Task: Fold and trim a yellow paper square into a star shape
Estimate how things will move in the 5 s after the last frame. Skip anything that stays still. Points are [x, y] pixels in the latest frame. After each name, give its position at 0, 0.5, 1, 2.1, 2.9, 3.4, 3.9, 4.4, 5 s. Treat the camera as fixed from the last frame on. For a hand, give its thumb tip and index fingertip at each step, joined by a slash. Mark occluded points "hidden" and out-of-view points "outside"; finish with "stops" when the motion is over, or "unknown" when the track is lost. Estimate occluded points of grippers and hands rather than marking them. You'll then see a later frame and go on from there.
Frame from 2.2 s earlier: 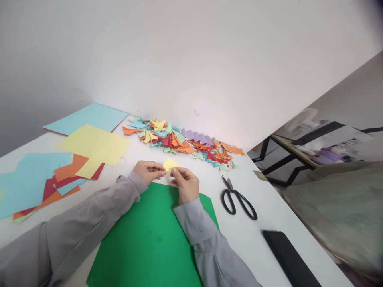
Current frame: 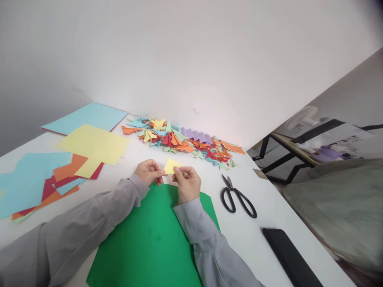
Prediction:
small folded yellow paper: [172, 167] [169, 167] [168, 167] [167, 167] [166, 166] stops
left hand: [169, 171]/[158, 170] [171, 172]/[160, 167] [174, 178]/[169, 179] [172, 172]/[167, 176] [171, 173]/[166, 177] [173, 176]/[167, 177] [171, 174]/[165, 176] [170, 172]/[165, 174] [171, 174]/[164, 177]
right hand: [175, 166]/[180, 170] [172, 168]/[176, 171] [172, 167]/[176, 171] [180, 164]/[179, 168] [171, 167]/[170, 175] [171, 167]/[172, 178] [169, 168]/[169, 180] stops

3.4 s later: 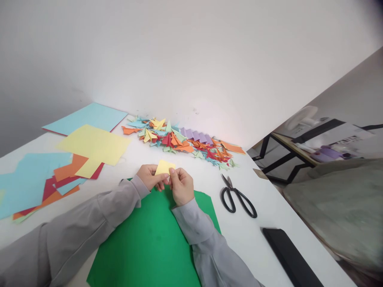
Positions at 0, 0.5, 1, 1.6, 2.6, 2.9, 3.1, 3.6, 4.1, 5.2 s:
left hand: [173, 176]/[168, 177] [171, 174]/[165, 176] [170, 172]/[165, 174] [172, 174]/[164, 177] [169, 167]/[165, 175] [171, 172]/[164, 176] [171, 172]/[164, 177] [168, 166]/[160, 172] [169, 167]/[160, 174] [170, 169]/[161, 174]

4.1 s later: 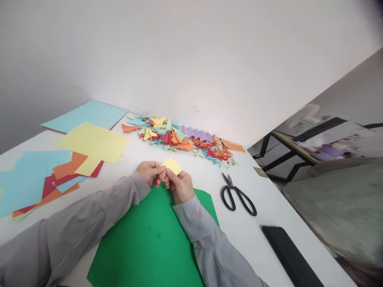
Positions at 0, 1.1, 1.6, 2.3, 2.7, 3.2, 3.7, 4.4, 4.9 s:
small folded yellow paper: [171, 166] [171, 165] [169, 165] [166, 167] [167, 171] [168, 169] [168, 169] [166, 169] [161, 173]
left hand: [169, 165]/[160, 171] [169, 167]/[161, 171] [165, 161]/[156, 168] [162, 156]/[156, 167] [165, 161]/[157, 171] [159, 153]/[159, 166] [165, 165]/[160, 164] stops
right hand: [166, 168]/[165, 179] [170, 166]/[168, 177] [168, 167]/[165, 178] [159, 173]/[158, 182] [160, 172]/[160, 180] [161, 171]/[160, 179] [166, 167]/[160, 177] [169, 167]/[167, 161] [166, 172]/[162, 164]

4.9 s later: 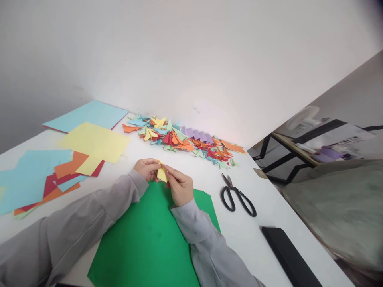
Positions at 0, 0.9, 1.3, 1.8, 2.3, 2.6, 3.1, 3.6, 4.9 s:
right hand: [167, 172]/[162, 165] [164, 170]/[163, 168] [160, 173]/[163, 177] [158, 177]/[163, 178] [164, 170]/[163, 178] [162, 172]/[162, 178] [162, 172]/[163, 179] [161, 172]/[164, 179] [159, 174]/[162, 181]

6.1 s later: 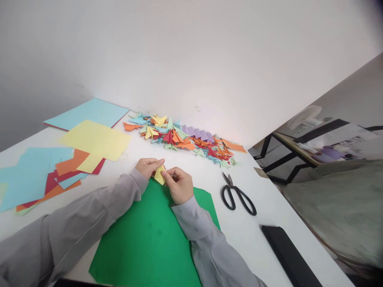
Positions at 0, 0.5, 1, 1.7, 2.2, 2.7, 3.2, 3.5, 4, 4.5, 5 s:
small folded yellow paper: [159, 175] [158, 176] [158, 176] [156, 178] [157, 175] [156, 180] [157, 182] [156, 179] [155, 177] [167, 172] [165, 171]
left hand: [166, 160]/[164, 169] [167, 162]/[162, 171] [169, 169]/[160, 172] [166, 161]/[161, 173] [164, 158]/[161, 167] [168, 164]/[162, 171] [170, 168]/[160, 175] [167, 162]/[160, 170] [166, 159]/[159, 169] [171, 167]/[166, 169] [169, 169]/[167, 168]
right hand: [162, 171]/[163, 176] [161, 172]/[162, 177] [161, 171]/[164, 179] [159, 176]/[164, 186] [160, 175]/[163, 184] [159, 175]/[162, 189] [160, 176]/[165, 191] [158, 176]/[163, 189] [158, 176]/[161, 187] [173, 164]/[173, 174] [171, 165]/[170, 171]

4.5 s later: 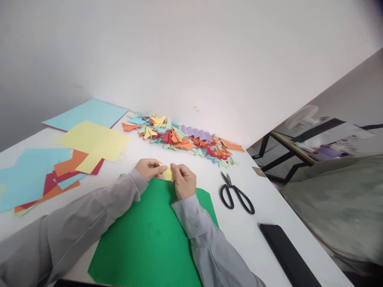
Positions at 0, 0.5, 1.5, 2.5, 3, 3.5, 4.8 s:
right hand: [172, 164]/[172, 174] [170, 165]/[169, 171] [174, 163]/[172, 174] [170, 166]/[171, 172] [168, 168]/[168, 164] [168, 169]/[168, 165] [171, 169]/[171, 167]

